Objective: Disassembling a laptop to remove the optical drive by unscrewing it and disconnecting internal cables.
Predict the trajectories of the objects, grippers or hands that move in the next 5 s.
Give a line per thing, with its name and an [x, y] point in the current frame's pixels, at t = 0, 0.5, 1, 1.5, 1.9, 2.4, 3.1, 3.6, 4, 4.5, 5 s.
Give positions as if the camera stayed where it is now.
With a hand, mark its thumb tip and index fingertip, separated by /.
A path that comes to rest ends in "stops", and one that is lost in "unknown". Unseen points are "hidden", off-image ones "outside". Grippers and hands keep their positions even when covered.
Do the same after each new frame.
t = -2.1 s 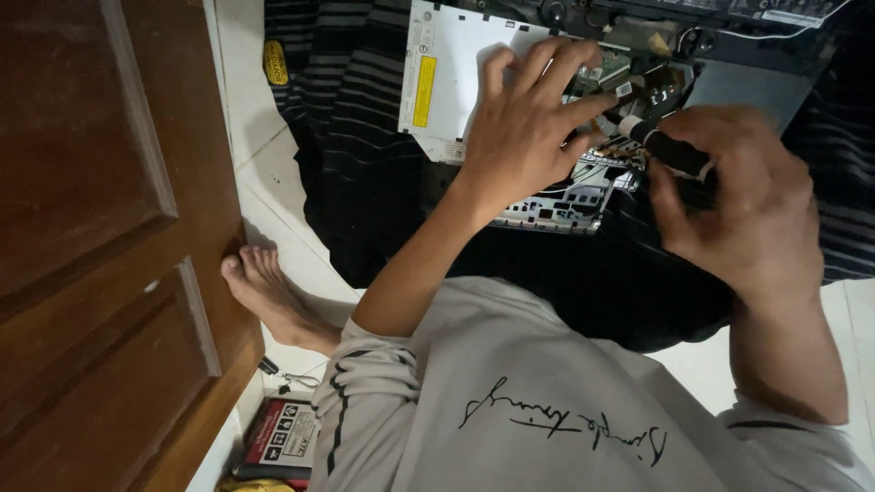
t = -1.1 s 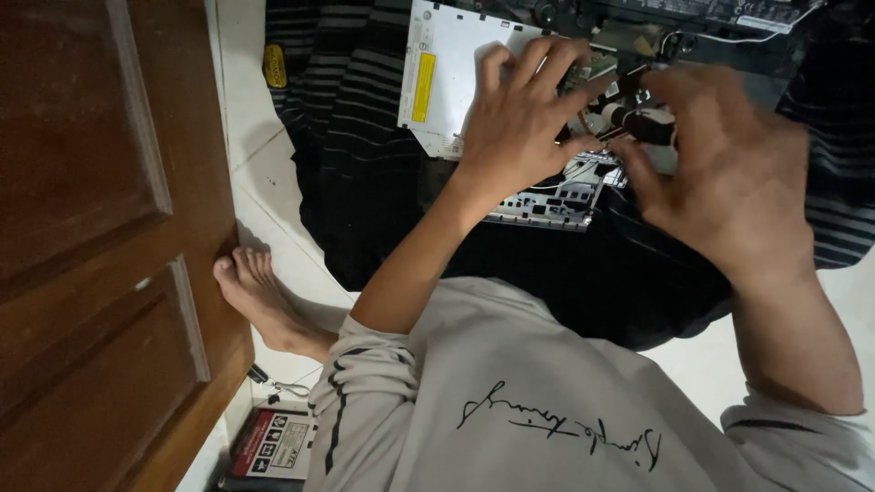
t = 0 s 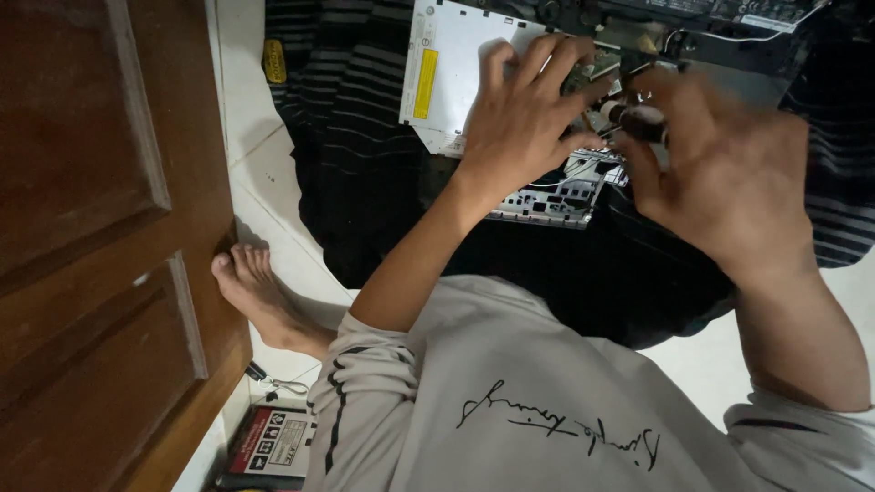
black and white screwdriver: [634, 120] [634, 120] [632, 119] [621, 112] hidden hidden hidden hidden hidden [632, 130] [616, 127]
left hand: [600, 140]/[608, 78] [595, 137]/[609, 78] [594, 135]/[606, 79] [592, 133]/[604, 81] [583, 131]/[569, 109] [583, 124]/[560, 113] [583, 120]/[566, 117] [583, 125]/[570, 104] [589, 133]/[569, 108] [599, 137]/[584, 101] [590, 125]/[575, 106]
right hand: [623, 127]/[645, 81] [610, 127]/[646, 74] [600, 116]/[646, 69] [606, 118]/[641, 87] [622, 138]/[640, 98] [626, 140]/[638, 62] [620, 121]/[618, 64] [603, 127]/[614, 79] [629, 151]/[625, 94] [631, 144]/[646, 101] [616, 132]/[624, 81]

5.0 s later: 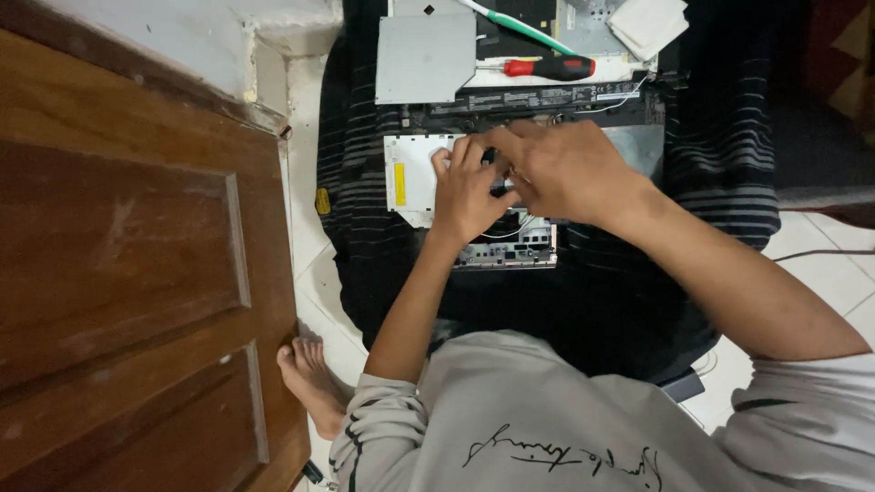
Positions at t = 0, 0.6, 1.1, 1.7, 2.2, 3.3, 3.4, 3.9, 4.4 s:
black and white screwdriver: [507, 178] [643, 194] [693, 213] [697, 248] [706, 254] [683, 291] [683, 294] [680, 296] [665, 286]
left hand: [519, 188]/[502, 178] [532, 196]/[518, 160] [558, 190]/[551, 171] [596, 175]/[593, 171] [623, 177]/[616, 178] [617, 244]/[609, 226] [618, 245]/[611, 234] [607, 252]/[609, 249] [593, 245]/[590, 247]
right hand: [510, 181]/[499, 150] [633, 192]/[673, 168] [693, 219]/[717, 225] [698, 253]/[721, 261] [703, 260]/[730, 266] [693, 307]/[722, 320] [688, 308]/[721, 317] [688, 311]/[715, 312] [669, 293]/[696, 282]

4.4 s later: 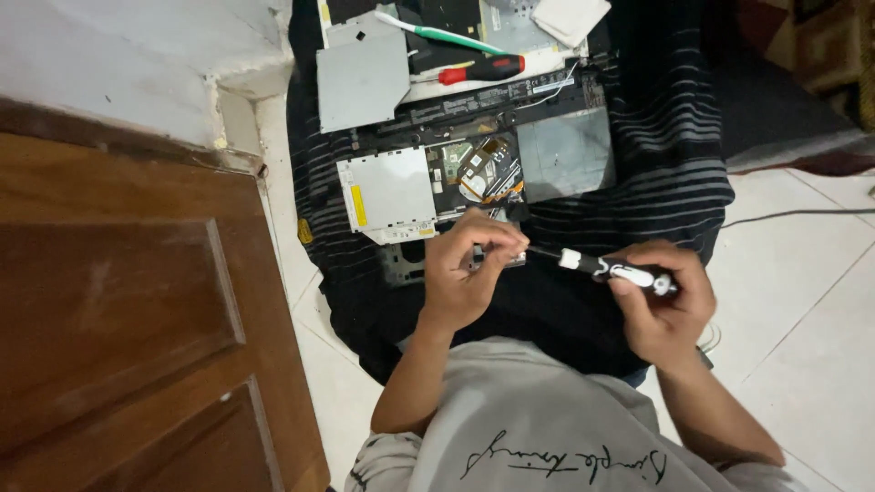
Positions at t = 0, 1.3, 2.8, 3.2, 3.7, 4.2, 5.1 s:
black and white screwdriver: [606, 269] [566, 215] [512, 183] [504, 184] [498, 188] [466, 188] hidden
left hand: [518, 241]/[515, 243] [450, 179]/[447, 156] [454, 191]/[459, 191] [460, 191]/[460, 195] [462, 192]/[464, 197] [472, 219]/[470, 195] [476, 211]/[475, 192]
right hand: [610, 277]/[635, 262] [566, 221]/[590, 209] [512, 188]/[522, 177] [504, 191]/[512, 180] [500, 195]/[506, 183] [478, 199]/[469, 188] [482, 201]/[469, 170]

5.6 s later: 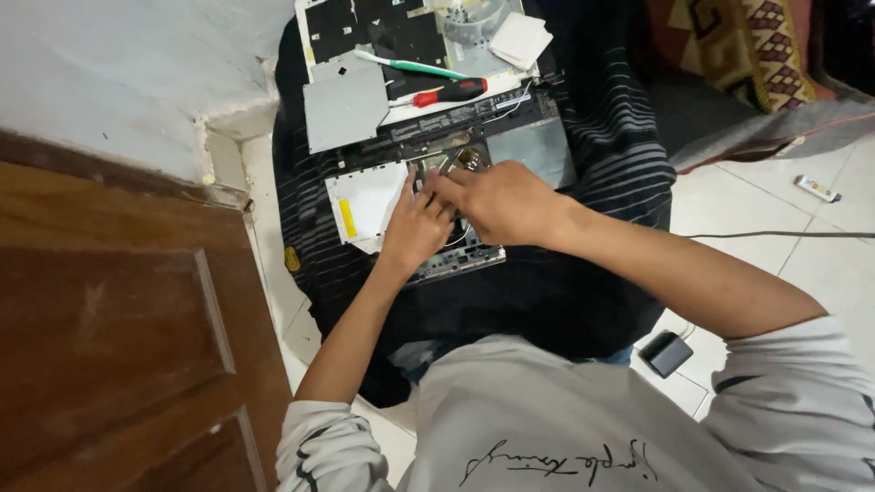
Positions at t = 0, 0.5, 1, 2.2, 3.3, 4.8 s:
left hand: [455, 219]/[457, 203] [458, 220]/[458, 200] [459, 213]/[456, 184] [454, 217]/[458, 188] [455, 212]/[463, 185] [456, 218]/[454, 208]
right hand: [463, 211]/[440, 186] [473, 216]/[438, 188] [455, 204]/[442, 181] [464, 200]/[482, 209] [468, 195]/[452, 179] [456, 202]/[440, 163]

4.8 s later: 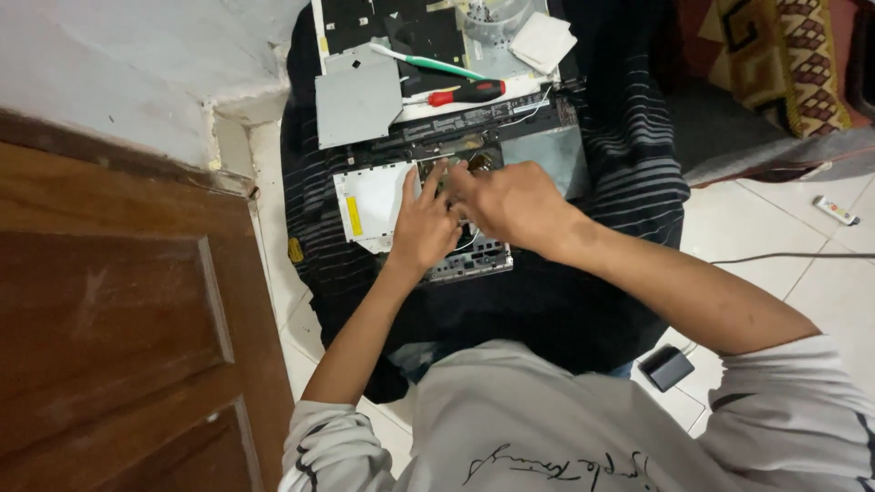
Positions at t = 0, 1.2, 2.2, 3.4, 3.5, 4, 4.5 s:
black and white screwdriver: hidden [495, 187] [642, 185] [636, 203] [629, 219] [593, 239] [579, 249]
left hand: [465, 223]/[463, 212] [459, 224]/[467, 198] [479, 200]/[483, 186] [529, 146]/[536, 151] [526, 159]/[536, 164] [503, 200]/[510, 204] [492, 216]/[502, 220]
right hand: [467, 210]/[453, 169] [485, 197]/[489, 156] [650, 184]/[679, 184] [632, 205]/[672, 201] [622, 219]/[667, 216] [587, 243]/[636, 243] [573, 255]/[618, 250]

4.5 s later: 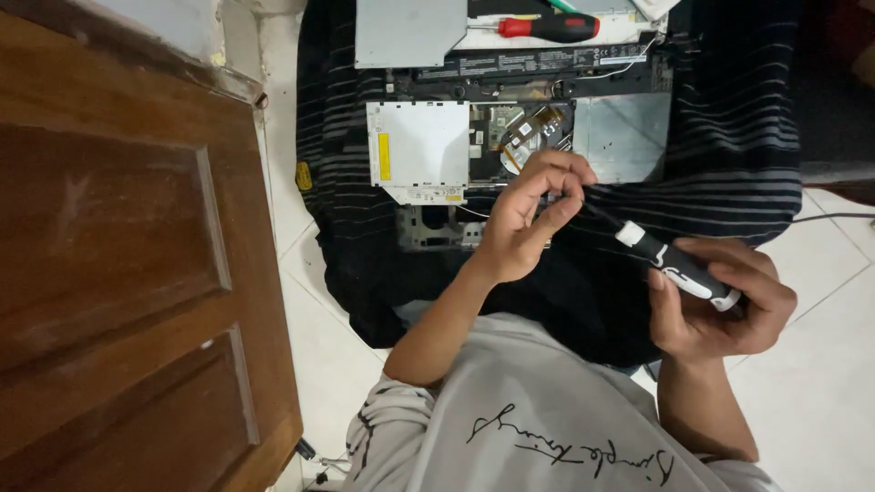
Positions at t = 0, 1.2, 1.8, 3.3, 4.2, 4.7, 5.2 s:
black and white screwdriver: [667, 260] [616, 280] [614, 222] [539, 165] [513, 173] hidden hidden
left hand: [572, 199]/[579, 205] [546, 242]/[551, 242] [508, 198]/[502, 156] [492, 183]/[509, 147] [482, 182]/[509, 147] [487, 187]/[500, 157] [497, 190]/[499, 171]
right hand: [658, 265]/[720, 272] [618, 287]/[650, 274] [617, 225]/[654, 207] [534, 176]/[523, 129] [519, 184]/[490, 139] [527, 192]/[507, 135] [515, 186]/[497, 149]

